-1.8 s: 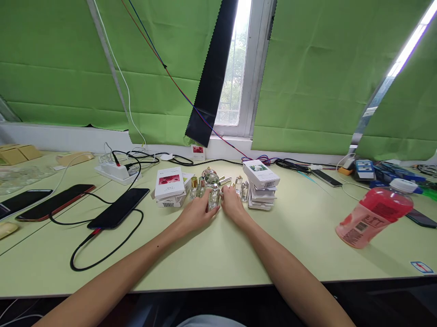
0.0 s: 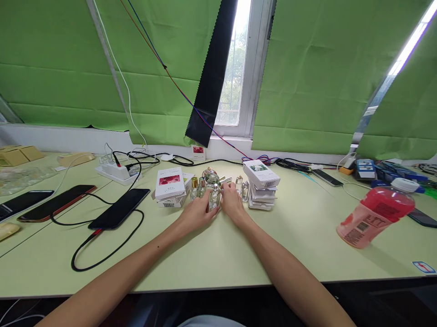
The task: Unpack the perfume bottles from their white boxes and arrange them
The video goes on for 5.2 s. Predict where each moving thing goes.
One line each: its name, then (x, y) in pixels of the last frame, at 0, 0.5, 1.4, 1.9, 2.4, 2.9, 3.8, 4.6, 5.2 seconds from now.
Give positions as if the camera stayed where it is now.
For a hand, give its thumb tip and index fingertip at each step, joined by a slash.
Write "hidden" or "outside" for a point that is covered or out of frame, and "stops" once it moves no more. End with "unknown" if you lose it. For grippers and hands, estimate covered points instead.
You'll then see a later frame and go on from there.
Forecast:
right hand: (224, 195)/(220, 191) (224, 195)/(220, 190) (224, 197)/(219, 189) (225, 198)/(219, 189) (225, 196)/(219, 187) (225, 193)/(220, 187) (225, 193)/(219, 187) (222, 181)/(221, 178) (219, 179)/(217, 174)

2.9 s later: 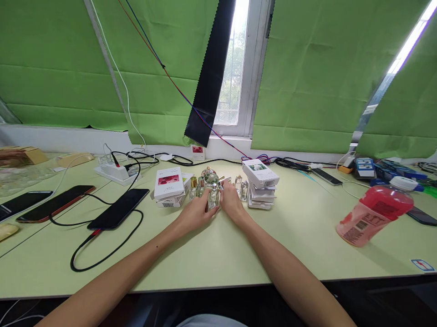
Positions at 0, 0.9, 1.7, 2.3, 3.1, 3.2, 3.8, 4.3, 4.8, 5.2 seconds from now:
right hand: (224, 193)/(219, 187) (224, 192)/(219, 187) (221, 181)/(220, 178) (218, 179)/(216, 174) (214, 183)/(211, 182) (214, 184)/(211, 183) (214, 187)/(214, 186) stops

